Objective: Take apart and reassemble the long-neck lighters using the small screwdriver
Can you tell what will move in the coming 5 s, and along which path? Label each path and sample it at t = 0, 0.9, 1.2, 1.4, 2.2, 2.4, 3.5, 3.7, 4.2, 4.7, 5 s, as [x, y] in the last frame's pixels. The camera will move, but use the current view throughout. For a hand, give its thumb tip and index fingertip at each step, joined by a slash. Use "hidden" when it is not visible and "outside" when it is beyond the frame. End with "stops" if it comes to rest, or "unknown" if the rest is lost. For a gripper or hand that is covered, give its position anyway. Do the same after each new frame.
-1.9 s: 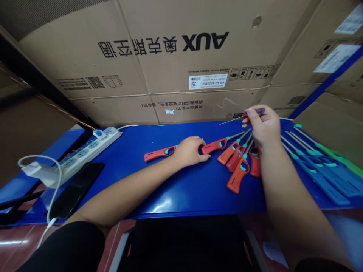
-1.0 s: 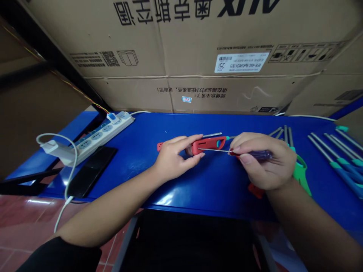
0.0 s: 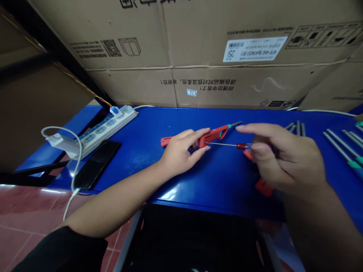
small screwdriver with purple and red handle: [240, 146] [242, 147] [239, 150] [238, 143] [237, 149] [237, 145] [238, 151] [245, 158] [229, 162] [226, 175] [219, 174]
red long-neck lighter: [219, 133] [219, 135] [219, 134] [221, 136] [223, 141] [222, 141] [215, 137] [214, 138] [220, 139] [220, 142] [213, 142]
left hand: [207, 148]/[210, 130] [210, 150]/[211, 129] [209, 147]/[208, 127] [205, 146]/[209, 128] [200, 145]/[208, 131] [200, 145]/[208, 132] [199, 146]/[207, 134] [202, 150]/[211, 137] [209, 157]/[219, 140] [211, 161]/[222, 145] [206, 157]/[214, 141]
right hand: [244, 148]/[238, 128] [246, 150]/[246, 126] [245, 149]/[237, 131] [239, 154]/[240, 127] [240, 150]/[234, 135] [240, 153]/[237, 129] [242, 159]/[234, 145] [226, 154]/[227, 150] [218, 158]/[217, 157] [222, 161]/[220, 161] [217, 156]/[216, 155]

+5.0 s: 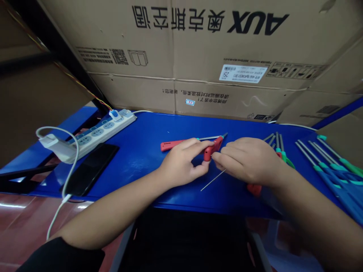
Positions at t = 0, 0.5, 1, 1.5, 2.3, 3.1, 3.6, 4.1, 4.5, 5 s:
small screwdriver with purple and red handle: [220, 175] [211, 166] [203, 152] [198, 168] [172, 117] [267, 162] [297, 174] [303, 190] [273, 178] [250, 171]
red long-neck lighter: [216, 146] [189, 140] [183, 142] [180, 152] [192, 162] [192, 152] [188, 150] stops
orange long-neck lighter: [255, 148] [255, 148] [255, 148] [255, 148] [255, 148] [255, 148] [255, 148] [243, 149] [237, 150] [229, 149]
left hand: [208, 160]/[215, 145] [195, 155]/[201, 140] [195, 154]/[201, 138] [187, 165]/[190, 149] [179, 176]/[178, 164] [187, 160]/[190, 142] [226, 159]/[225, 148] [225, 162]/[222, 156] [215, 158]/[217, 147] [210, 158]/[216, 142]
right hand: [218, 158]/[216, 158] [207, 149]/[205, 150] [197, 143]/[205, 150] [196, 155]/[196, 156] [168, 129]/[173, 126] [268, 164]/[258, 156] [287, 175]/[288, 174] [303, 192]/[308, 190] [275, 181]/[274, 178] [253, 176]/[251, 172]

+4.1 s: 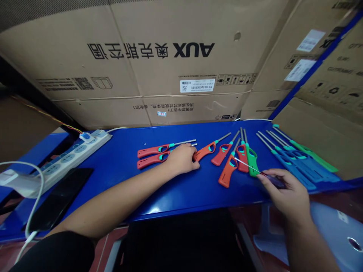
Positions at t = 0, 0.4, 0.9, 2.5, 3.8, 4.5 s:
small screwdriver with purple and red handle: [260, 173] [230, 169] [204, 166] [216, 172] [217, 176] [215, 178]
orange long-neck lighter: [209, 149] [200, 150] [185, 152] [190, 156] [191, 157] [192, 159]
left hand: [198, 163]/[196, 158] [186, 161]/[188, 150] [176, 162]/[179, 147] [184, 171]/[189, 156] stops
right hand: [259, 175]/[264, 173] [231, 170]/[231, 168] [207, 170]/[204, 167] [224, 171]/[223, 154] [227, 177]/[223, 159] [222, 180]/[218, 164]

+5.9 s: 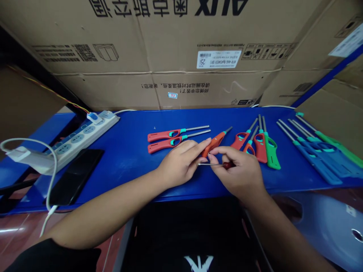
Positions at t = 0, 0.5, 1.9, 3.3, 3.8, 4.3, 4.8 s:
small screwdriver with purple and red handle: [223, 165] [221, 174] [154, 123] [235, 139] [238, 139] [206, 149] [226, 141]
orange long-neck lighter: [217, 141] [219, 144] [198, 153] [186, 146] [185, 146] [185, 146] hidden
red long-neck lighter: [240, 139] [240, 139] hidden [230, 138] [231, 129] [207, 127] [210, 128]
orange long-neck lighter: [250, 150] [250, 150] hidden [231, 149] [226, 147] stops
left hand: [205, 159]/[215, 141] [206, 164]/[217, 146] [184, 169]/[182, 161] [185, 150]/[181, 140] [202, 154]/[201, 145] [200, 149]/[196, 127] [195, 147]/[194, 126]
right hand: [211, 157]/[211, 156] [214, 161]/[213, 161] [158, 127]/[161, 129] [236, 142]/[232, 138] [235, 135]/[226, 129] [206, 141]/[200, 131] [226, 143]/[221, 138]

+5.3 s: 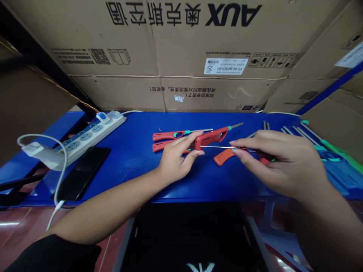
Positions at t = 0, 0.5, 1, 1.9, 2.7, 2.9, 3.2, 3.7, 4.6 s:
small screwdriver with purple and red handle: [238, 149] [238, 151] [242, 152] [254, 156] [253, 158] [252, 154] [251, 154] [243, 153] [230, 170]
red long-neck lighter: [218, 135] [211, 133] [211, 136] [218, 146] [217, 145] [217, 144] stops
left hand: [203, 152]/[204, 132] [202, 151]/[203, 132] [206, 155]/[204, 135] [212, 165]/[212, 144] [210, 163]/[210, 141] [209, 162]/[209, 141] [209, 161]/[210, 140] [209, 160]/[213, 139] [213, 170]/[215, 150]
right hand: [237, 152]/[231, 148] [241, 154]/[229, 142] [249, 149]/[241, 128] [259, 161]/[263, 134] [259, 163]/[263, 130] [255, 162]/[265, 128] [253, 160]/[261, 130] [247, 161]/[236, 144] [217, 163]/[217, 165]

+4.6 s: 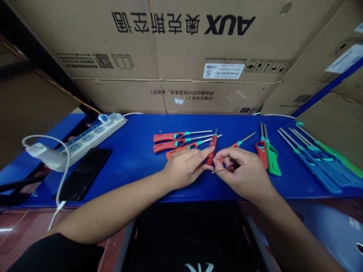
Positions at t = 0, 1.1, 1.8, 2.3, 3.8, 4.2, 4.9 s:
small screwdriver with purple and red handle: [228, 168] [247, 182] [159, 122] [185, 117] [212, 125] [211, 132] [211, 136]
red long-neck lighter: [213, 144] [215, 150] [194, 160] [193, 158] [194, 151] stops
orange long-neck lighter: [234, 147] [234, 147] [234, 147] [234, 147] [194, 122] [192, 122] [190, 122]
left hand: [213, 169]/[214, 150] [207, 174]/[205, 152] [179, 174]/[179, 163] [174, 171]/[174, 160] [188, 136]/[184, 122] [188, 136]/[184, 123] [184, 137]/[185, 123]
right hand: [216, 162]/[216, 164] [228, 161]/[225, 162] [158, 132]/[161, 129] [182, 123]/[185, 124] [214, 129]/[207, 123] [214, 136]/[207, 133] [215, 139]/[208, 135]

